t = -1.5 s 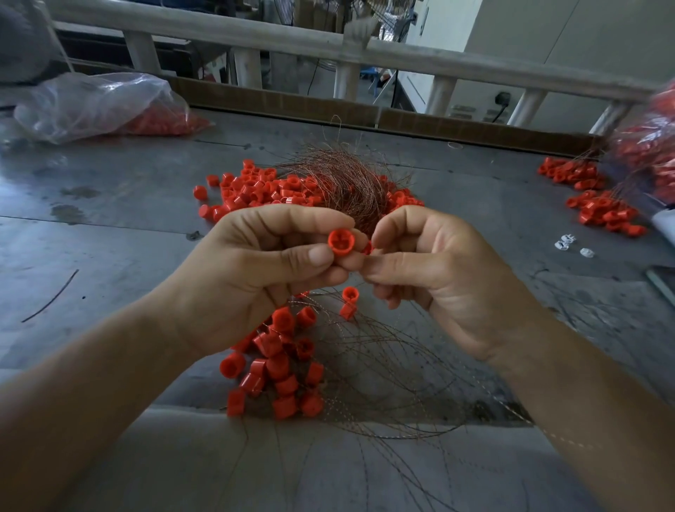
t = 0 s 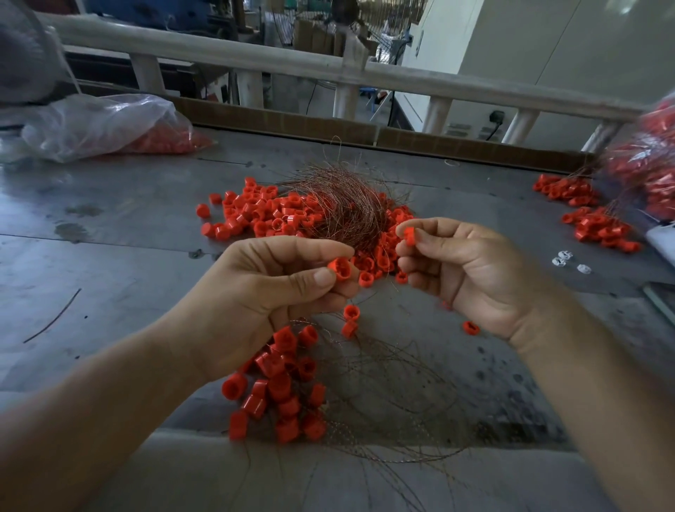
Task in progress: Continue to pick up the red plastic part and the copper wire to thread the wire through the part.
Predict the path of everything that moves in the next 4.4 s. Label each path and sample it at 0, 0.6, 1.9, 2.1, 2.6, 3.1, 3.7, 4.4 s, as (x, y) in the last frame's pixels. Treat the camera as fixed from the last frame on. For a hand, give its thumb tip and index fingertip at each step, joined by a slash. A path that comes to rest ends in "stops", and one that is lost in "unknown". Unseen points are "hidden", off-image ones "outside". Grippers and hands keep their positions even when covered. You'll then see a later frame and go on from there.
red plastic cap: (341, 268) (342, 272) (345, 285) (346, 287) (347, 288) (359, 299) (353, 310) (342, 281)
small red plastic insert: (409, 236) (383, 260) (352, 285) (352, 287) (353, 289) (362, 300) (355, 310) (346, 282)
thin twisted copper wire: (329, 338) (333, 340) hidden hidden hidden hidden hidden (410, 362)
left hand: (325, 294)/(354, 266) (331, 292)/(360, 264) (345, 302)/(365, 283) (346, 304)/(368, 279) (344, 307)/(368, 288) (352, 304)/(368, 255) (378, 334)/(376, 215) (355, 276)/(365, 222)
right hand: (413, 238)/(395, 231) (390, 270)/(374, 254) (343, 296)/(340, 265) (344, 299)/(343, 272) (344, 302)/(345, 262) (332, 311)/(331, 294) (337, 312)/(338, 317) (335, 318)/(331, 270)

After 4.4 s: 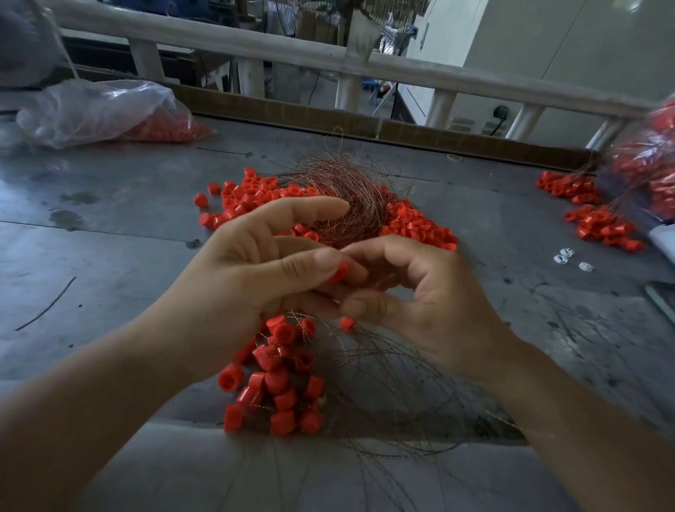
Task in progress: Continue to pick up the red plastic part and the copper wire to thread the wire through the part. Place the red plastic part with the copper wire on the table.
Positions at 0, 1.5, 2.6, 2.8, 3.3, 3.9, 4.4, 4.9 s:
red plastic cap: (339, 271) (265, 306) (265, 306) (265, 306) (265, 306) (265, 306) hidden hidden
thin twisted copper wire: (406, 354) (356, 305) hidden hidden hidden hidden hidden hidden
red plastic cap: hidden hidden (276, 238) (279, 240) (271, 235) (317, 256) (336, 293) (314, 258)
thin twisted copper wire: hidden hidden hidden hidden (371, 247) (383, 226) (337, 305) (380, 229)
left hand: (350, 264)/(363, 211) (243, 228)/(262, 199) (280, 244)/(290, 227) (289, 244)/(299, 223) (278, 240)/(287, 217) (326, 282)/(330, 253) (329, 318)/(359, 279) (328, 285)/(345, 239)
right hand: (331, 308)/(328, 260) (346, 307)/(353, 314) (397, 248)/(390, 231) (393, 251)/(370, 228) (380, 258)/(375, 247) (399, 230)/(394, 222) (368, 260)/(360, 228) (389, 229)/(381, 227)

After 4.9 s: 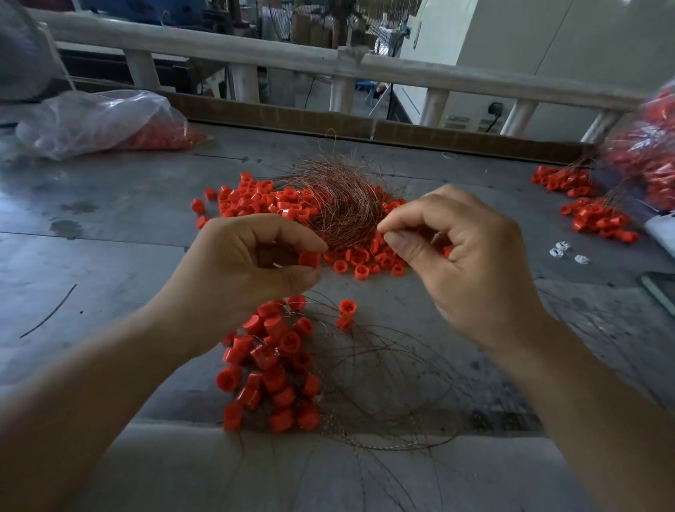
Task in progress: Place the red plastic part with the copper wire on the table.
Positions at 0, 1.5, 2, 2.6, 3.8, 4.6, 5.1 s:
red plastic cap: (309, 260) (335, 263) (337, 261) (334, 258) (333, 266) (328, 262) (330, 270)
thin twisted copper wire: (374, 229) (354, 259) (356, 262) (367, 266) (378, 312) (378, 306) hidden
small red plastic insert: hidden hidden hidden hidden (399, 271) (369, 255) (343, 268)
left hand: (323, 285)/(340, 241) (329, 289)/(359, 240) (319, 278)/(357, 231) (331, 272)/(347, 237) (331, 283)/(355, 250) (321, 284)/(351, 256) (330, 288)/(357, 258)
right hand: (383, 229)/(375, 228) (356, 262)/(349, 263) (358, 267)/(353, 266) (352, 270)/(361, 248) (389, 269)/(391, 263) (358, 266)/(353, 238) (331, 285)/(330, 251)

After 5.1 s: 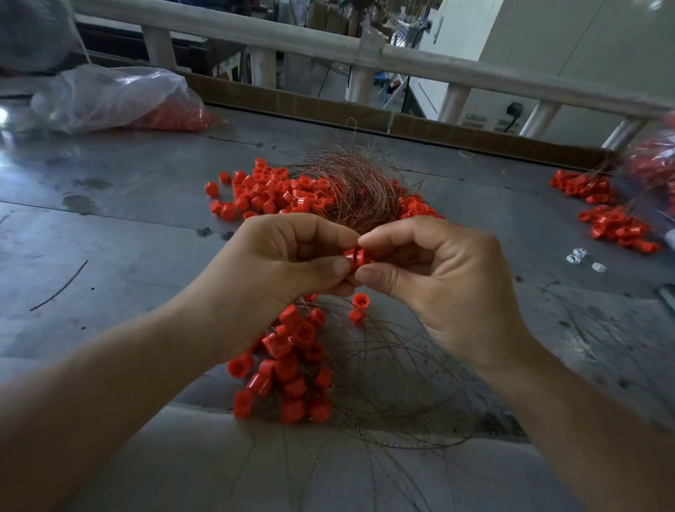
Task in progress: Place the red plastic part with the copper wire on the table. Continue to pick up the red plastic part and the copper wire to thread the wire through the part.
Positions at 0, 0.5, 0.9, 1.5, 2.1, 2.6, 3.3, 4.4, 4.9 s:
red plastic cap: (350, 259) (354, 263) (358, 269) (363, 311) (366, 294) (364, 267) (284, 291) stops
thin twisted copper wire: hidden hidden hidden hidden hidden (410, 344) (378, 281) (376, 288) hidden
small red plastic insert: (363, 258) (363, 262) (363, 269) (368, 311) (370, 293) (366, 267) hidden hidden hidden
red plastic cap: hidden hidden hidden hidden hidden hidden hidden (268, 234) (286, 224)
left hand: (349, 277)/(378, 248) (355, 280)/(386, 253) (356, 288)/(389, 260) (356, 319)/(385, 255) (390, 320)/(431, 239) (363, 290)/(402, 206) (309, 275)/(321, 246) (272, 237)/(270, 222) (290, 228)/(297, 209)
right hand: (348, 274)/(350, 240) (348, 276)/(350, 239) (350, 280)/(351, 254) (349, 336)/(331, 304) (345, 307)/(344, 299) (333, 309)/(341, 246) (371, 274)/(369, 275) (366, 279)/(373, 285) (374, 249)/(376, 232)

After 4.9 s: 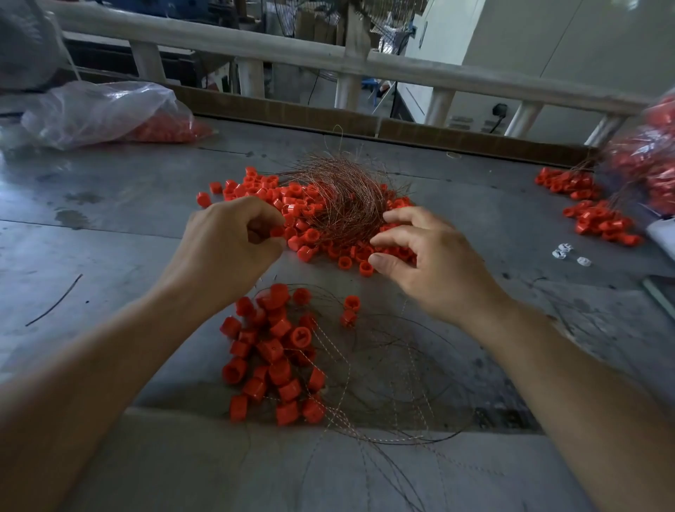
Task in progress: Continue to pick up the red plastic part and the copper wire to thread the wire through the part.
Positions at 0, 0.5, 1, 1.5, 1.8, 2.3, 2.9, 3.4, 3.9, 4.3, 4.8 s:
red plastic cap: (277, 232) (282, 235) (288, 225) (310, 243) (327, 250) (346, 281) (337, 276) (343, 283) (330, 264) (340, 259) (338, 256)
thin twisted copper wire: hidden hidden (388, 214) (403, 219) (384, 224) (359, 258) (408, 222) (358, 263) (407, 206) (380, 231) (357, 262)
left hand: (282, 236)/(288, 218) (290, 242)/(297, 229) (302, 239)/(311, 216) (322, 268)/(334, 234) (336, 283)/(354, 236) (362, 316)/(377, 258) (341, 292)/(358, 255) (355, 324)/(370, 265) (351, 304)/(360, 242) (348, 286)/(356, 248) (348, 288)/(353, 248)
right hand: (365, 254)/(366, 237) (350, 249)/(361, 217) (407, 211)/(404, 198) (430, 190)/(435, 167) (396, 216)/(392, 202) (361, 255)/(356, 239) (438, 205)/(431, 195) (363, 259)/(352, 236) (430, 194)/(435, 168) (384, 229)/(379, 221) (360, 262)/(361, 266)

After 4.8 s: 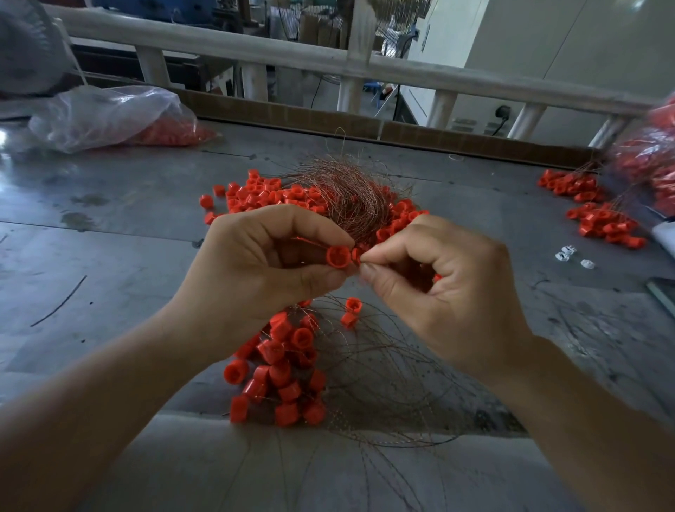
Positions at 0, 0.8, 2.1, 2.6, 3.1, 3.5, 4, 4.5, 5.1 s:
thin twisted copper wire: (358, 263) (368, 258) (368, 260) (365, 261) (385, 299) (391, 324) (389, 322) (394, 321) (387, 321)
small red plastic insert: hidden hidden hidden hidden hidden hidden (411, 239) (401, 234) (377, 246)
left hand: (349, 288)/(354, 248) (342, 275)/(363, 225) (345, 269)/(356, 241) (338, 274)/(351, 238) (346, 281)/(362, 250) (326, 275)/(351, 245) (335, 274)/(355, 244) (346, 270)/(363, 243) (331, 277)/(359, 250)
right hand: (361, 263)/(362, 267) (370, 260)/(373, 269) (370, 260)/(373, 269) (357, 273)/(362, 271) (378, 270)/(365, 278) (412, 252)/(405, 251) (407, 237)/(409, 233) (406, 237)/(393, 229) (378, 254)/(365, 232)

